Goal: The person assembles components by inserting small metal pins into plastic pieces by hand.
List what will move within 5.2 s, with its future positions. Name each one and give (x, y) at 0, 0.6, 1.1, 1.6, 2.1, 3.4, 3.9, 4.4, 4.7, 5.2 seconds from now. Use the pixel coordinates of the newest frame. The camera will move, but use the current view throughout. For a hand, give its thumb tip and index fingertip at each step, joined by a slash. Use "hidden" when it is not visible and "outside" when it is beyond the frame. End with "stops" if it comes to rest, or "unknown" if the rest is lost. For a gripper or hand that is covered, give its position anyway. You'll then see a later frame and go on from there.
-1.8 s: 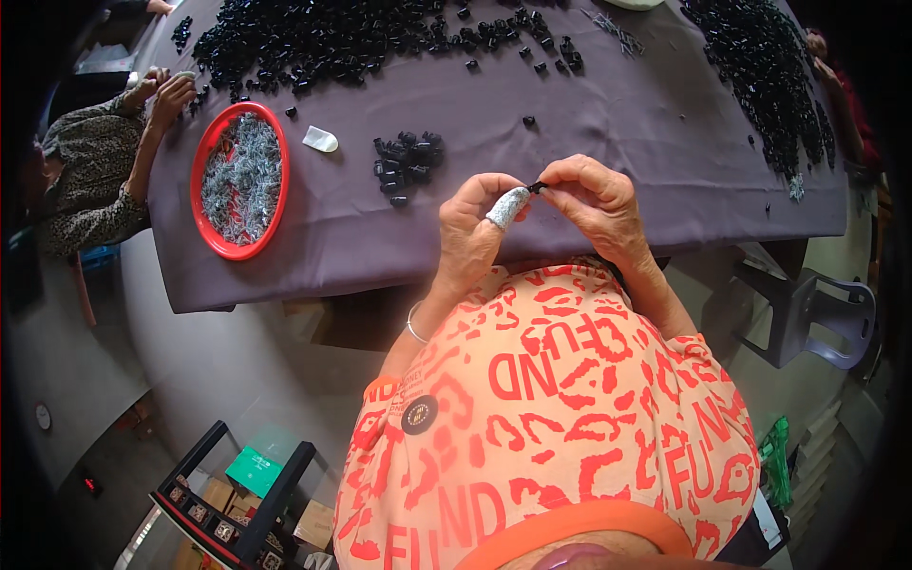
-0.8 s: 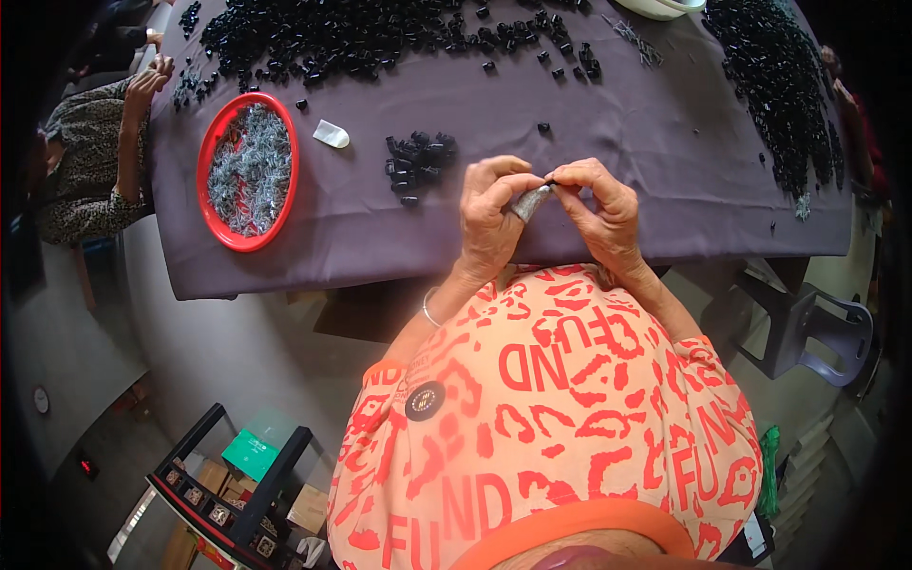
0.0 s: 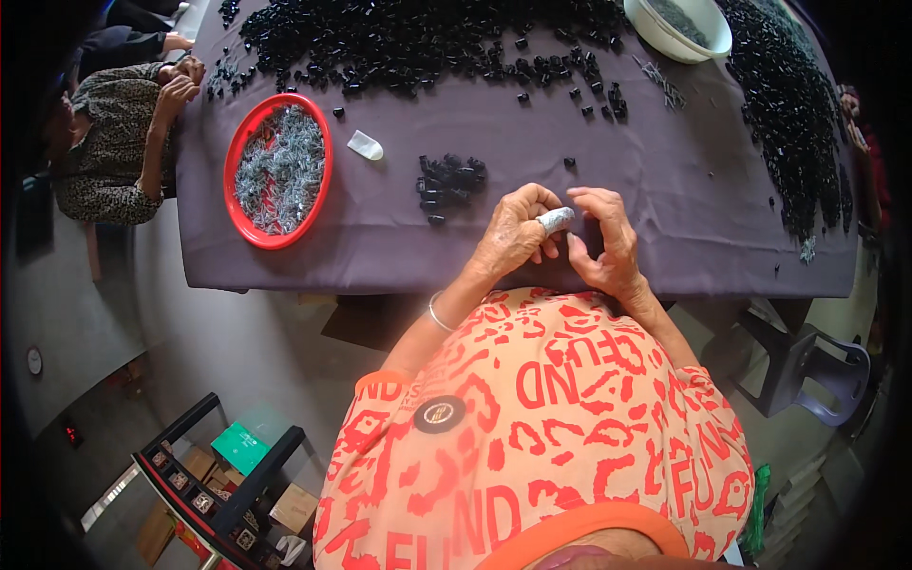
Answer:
small black plastic piece: hidden hidden hidden hidden hidden hidden (549, 188) (559, 199) (565, 206) (565, 215)
small metal pin: hidden hidden hidden hidden (646, 147) (618, 189) (622, 186) (619, 187) (585, 205) (571, 217)
left hand: (567, 212)/(560, 212) (545, 227)/(550, 223) (561, 221)/(563, 218) (488, 209)/(492, 197) (506, 225)/(515, 209) (543, 180)/(545, 168) (544, 203)/(544, 177) (549, 210)/(546, 198) (551, 212)/(556, 201) (553, 219)/(559, 211)
right hand: (573, 229)/(578, 199) (518, 239)/(518, 182) (563, 190)/(561, 149) (601, 169)/(602, 147) (654, 151)/(658, 145) (624, 193)/(625, 187) (623, 191)/(629, 180) (621, 193)/(626, 186) (594, 208)/(595, 203) (577, 222)/(580, 214)

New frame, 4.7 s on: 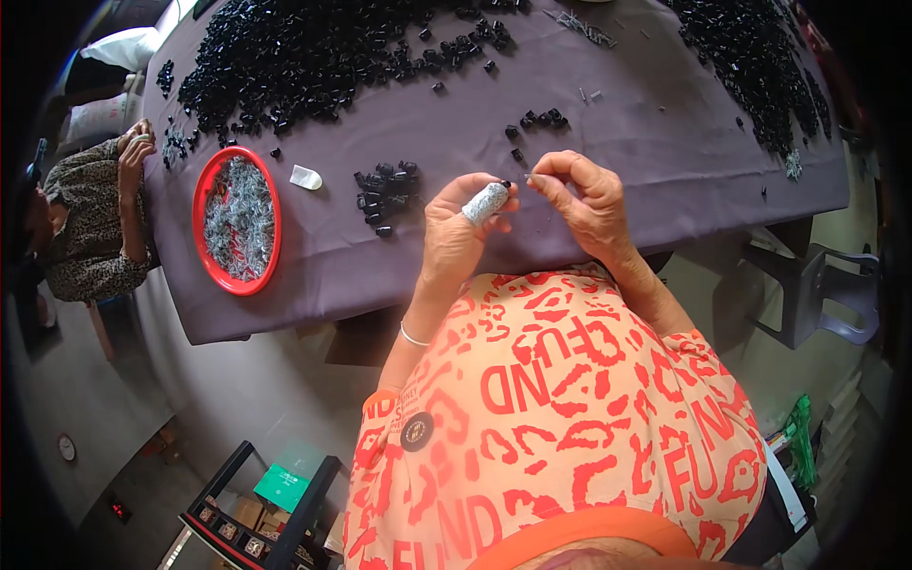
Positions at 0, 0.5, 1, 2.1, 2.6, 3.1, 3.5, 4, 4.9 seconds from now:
small black plastic piece: hidden hidden hidden hidden hidden hidden hidden (520, 144) (524, 187)
small metal pin: (527, 177) (515, 193) (512, 185) (505, 185) (503, 190) (506, 188) (496, 185) (495, 178) (509, 193)
left hand: (493, 194)/(496, 181) (497, 200)/(503, 190) (493, 194)/(495, 186) (487, 192)/(490, 182) (488, 191)/(493, 185) (491, 194)/(493, 186) (473, 194)/(479, 182) (470, 189)/(474, 182) (494, 205)/(493, 191)
right hand: (538, 178)/(538, 172) (523, 197)/(524, 188) (522, 188)/(524, 184) (515, 185)/(514, 180) (514, 188)/(514, 183) (510, 190)/(514, 185) (520, 139)/(517, 124) (527, 150)/(516, 139) (532, 197)/(529, 177)

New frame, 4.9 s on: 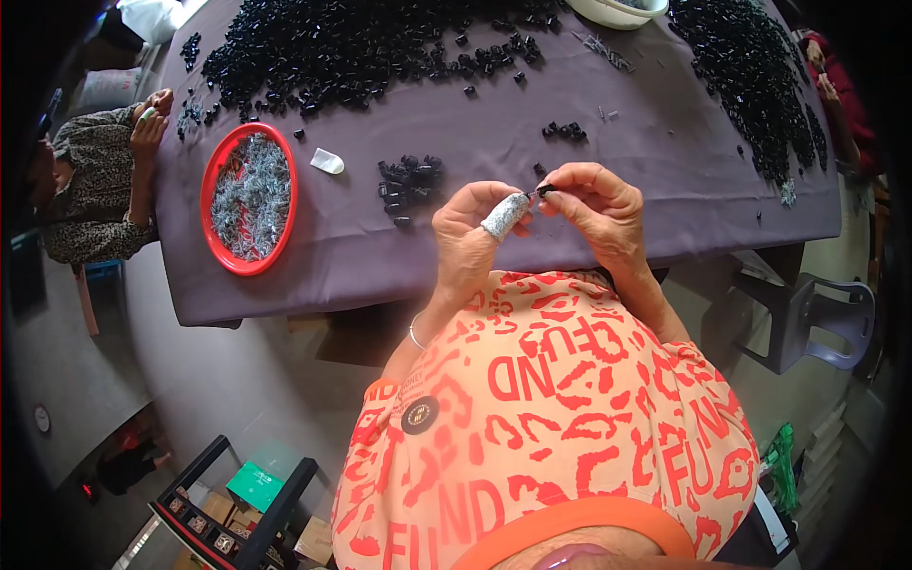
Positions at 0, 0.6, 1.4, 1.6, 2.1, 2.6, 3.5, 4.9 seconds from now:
small black plastic piece: (546, 190) (537, 196) (543, 195) (519, 193) hidden hidden hidden hidden
left hand: (517, 204)/(516, 191) (522, 207)/(518, 195) (531, 206)/(527, 194) (506, 203)/(503, 193) (528, 193)/(518, 196) (512, 207)/(506, 204) (508, 201)/(509, 185) (491, 190)/(503, 178)
right hand: (552, 200)/(551, 181) (548, 207)/(545, 193) (552, 204)/(551, 191) (531, 197)/(528, 183) (538, 211)/(535, 177) (487, 237)/(477, 181) (555, 141)/(549, 128) (592, 125)/(593, 120)

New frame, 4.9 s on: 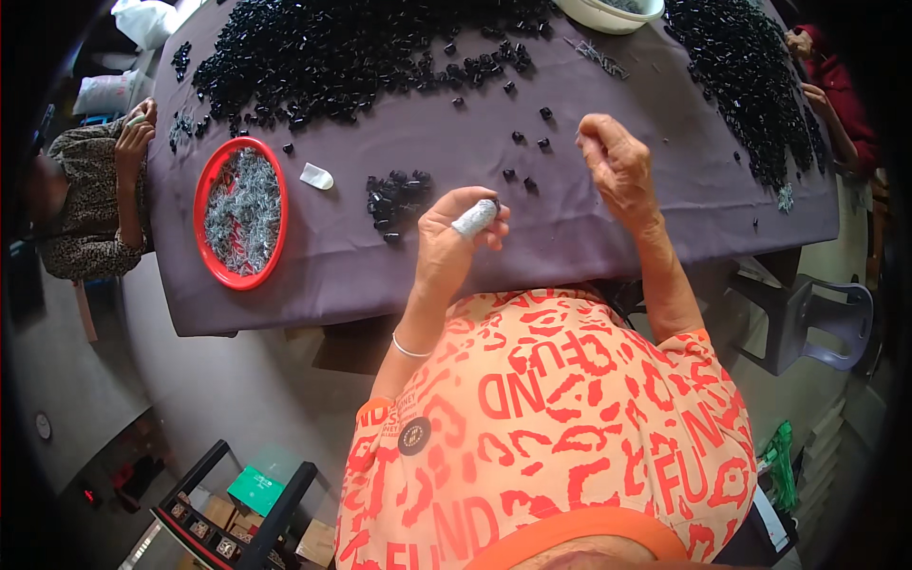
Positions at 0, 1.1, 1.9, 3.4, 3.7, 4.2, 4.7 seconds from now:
small black plastic piece: (494, 204) (510, 207) (506, 205) (506, 205) (506, 205) (519, 193) (530, 207)
small black plastic piece: (509, 174) (509, 174) hidden (498, 227) (479, 220) (471, 222) (482, 228)
small metal pin: (579, 141) hidden (561, 174) (508, 223) (494, 216) (490, 219) (498, 222)
left hand: (480, 205)/(492, 192) (492, 211)/(498, 197) (493, 176)/(489, 167) (496, 230)/(501, 216) (473, 224)/(482, 210) (463, 228)/(475, 211) (462, 231)/(482, 211)

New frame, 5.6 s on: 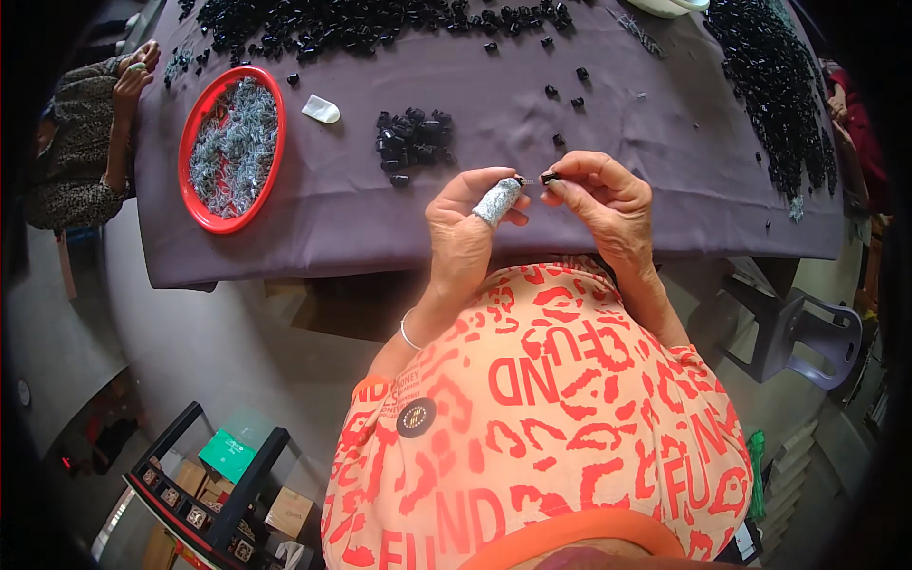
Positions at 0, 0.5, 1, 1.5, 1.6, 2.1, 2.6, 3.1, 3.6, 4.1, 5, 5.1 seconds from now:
small black plastic piece: (550, 177) (539, 184) (532, 184) (527, 177) (529, 178) (526, 178) (522, 172) (528, 173) hidden hidden hidden hidden
left hand: (507, 189)/(511, 172) (514, 191)/(516, 174) (513, 197)/(513, 179) (509, 192)/(509, 174) (509, 192)/(510, 175) (507, 190)/(509, 173) (508, 191)/(512, 174) (501, 183)/(511, 169) (522, 175)/(520, 175) (506, 198)/(505, 184) (445, 154)/(445, 132) (479, 159)/(482, 139)
right hand: (556, 184)/(554, 167) (549, 193)/(546, 176) (543, 195)/(541, 180) (540, 188)/(536, 174) (541, 187)/(537, 175) (536, 188)/(535, 176) (530, 186)/(529, 174) (537, 178)/(537, 157) (536, 186)/(529, 149) (467, 217)/(454, 161) (550, 97)/(550, 89) (545, 99)/(545, 90)

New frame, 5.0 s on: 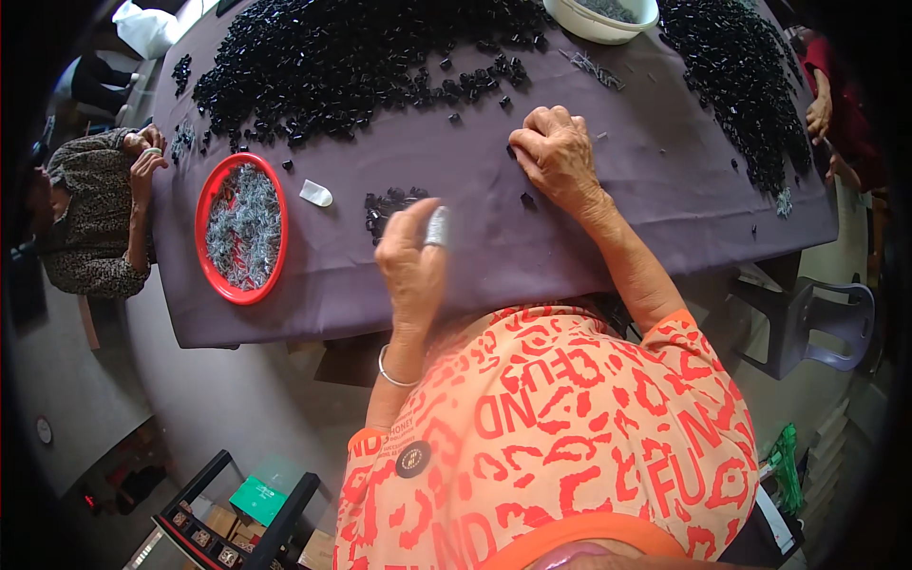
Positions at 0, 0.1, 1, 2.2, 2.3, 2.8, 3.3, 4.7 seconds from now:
small black plastic piece: (510, 150) (510, 150) hidden (499, 224) (501, 225) (504, 222) (504, 224) (492, 224)
small metal pin: hidden hidden (589, 150) (504, 224) stops
left hand: (429, 222)/(426, 201) (459, 222)/(460, 203) (493, 227)/(500, 225) (494, 233)/(499, 221) (497, 234)/(501, 223) (500, 231)/(504, 219) (501, 233)/(504, 221) (487, 233)/(494, 224)
right hand: (519, 151)/(517, 143) (514, 153)/(512, 145) (585, 163)/(587, 152) (518, 223)/(513, 217) (520, 224)/(515, 218) (519, 225)/(516, 214) (521, 225)/(517, 219) (568, 133)/(568, 121)

